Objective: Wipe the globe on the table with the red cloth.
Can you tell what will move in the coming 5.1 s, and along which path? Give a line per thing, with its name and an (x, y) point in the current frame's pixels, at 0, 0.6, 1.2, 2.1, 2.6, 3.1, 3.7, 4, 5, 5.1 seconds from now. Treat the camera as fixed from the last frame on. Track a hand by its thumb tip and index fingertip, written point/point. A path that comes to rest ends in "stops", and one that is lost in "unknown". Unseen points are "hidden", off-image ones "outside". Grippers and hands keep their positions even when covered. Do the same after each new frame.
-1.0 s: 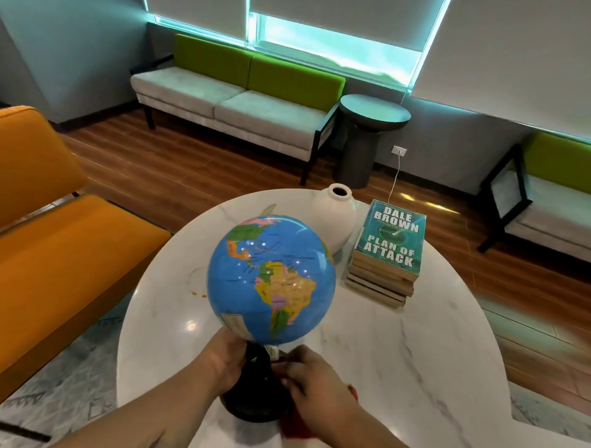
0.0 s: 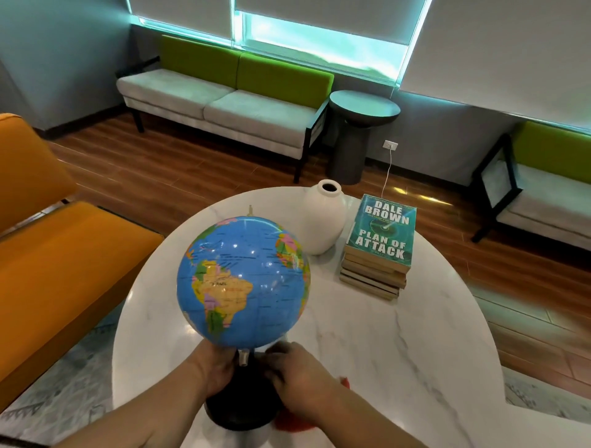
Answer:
blue desk globe on black stand: (244, 297) (281, 296) (280, 285) (296, 289) (299, 285) (299, 296) (265, 251) (249, 193) (249, 180) (249, 179)
red cloth: (297, 421) (310, 410) (315, 383) (304, 420) (320, 395) (324, 392) (339, 385) (347, 377) (345, 360) (345, 360)
left hand: (255, 325)/(267, 327) (261, 318)/(270, 310) (262, 314)/(252, 313) (269, 324)/(261, 322) (272, 318)/(266, 314) (241, 315)/(250, 315) (199, 250)/(208, 245) (189, 208)/(199, 196) (203, 192)/(207, 182) (206, 189)/(210, 181)
right hand: (264, 366)/(251, 353) (307, 356)/(290, 343) (316, 343)/(299, 335) (282, 379)/(261, 372) (306, 326)/(301, 327) (322, 324)/(315, 312) (328, 324)/(323, 313) (340, 314)/(335, 304) (341, 310)/(338, 300) (342, 307)/(339, 298)

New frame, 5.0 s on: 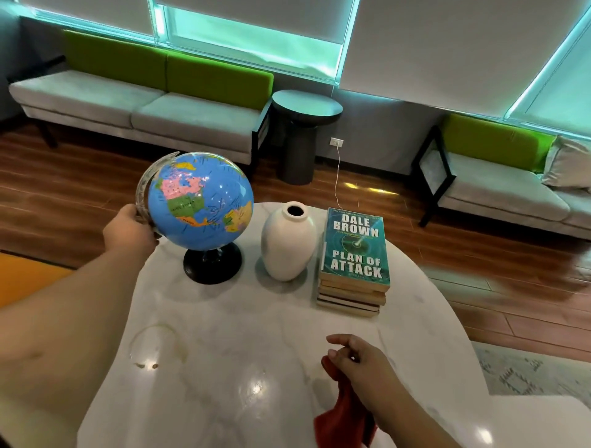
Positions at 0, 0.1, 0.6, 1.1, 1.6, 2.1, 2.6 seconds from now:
red cloth: (344, 413) (345, 413) (344, 418) (367, 419) outside outside outside
left hand: (144, 231)/(148, 218) (148, 228)/(151, 217) (271, 338)/(276, 335) (355, 406)/(363, 389) (383, 410)/(387, 402) (378, 415)/(381, 408) (374, 408)/(376, 402)
right hand: (330, 352)/(325, 341) (331, 349)/(326, 338) (337, 348)/(331, 338) (362, 358)/(367, 332) (489, 408)/(475, 402) outside outside

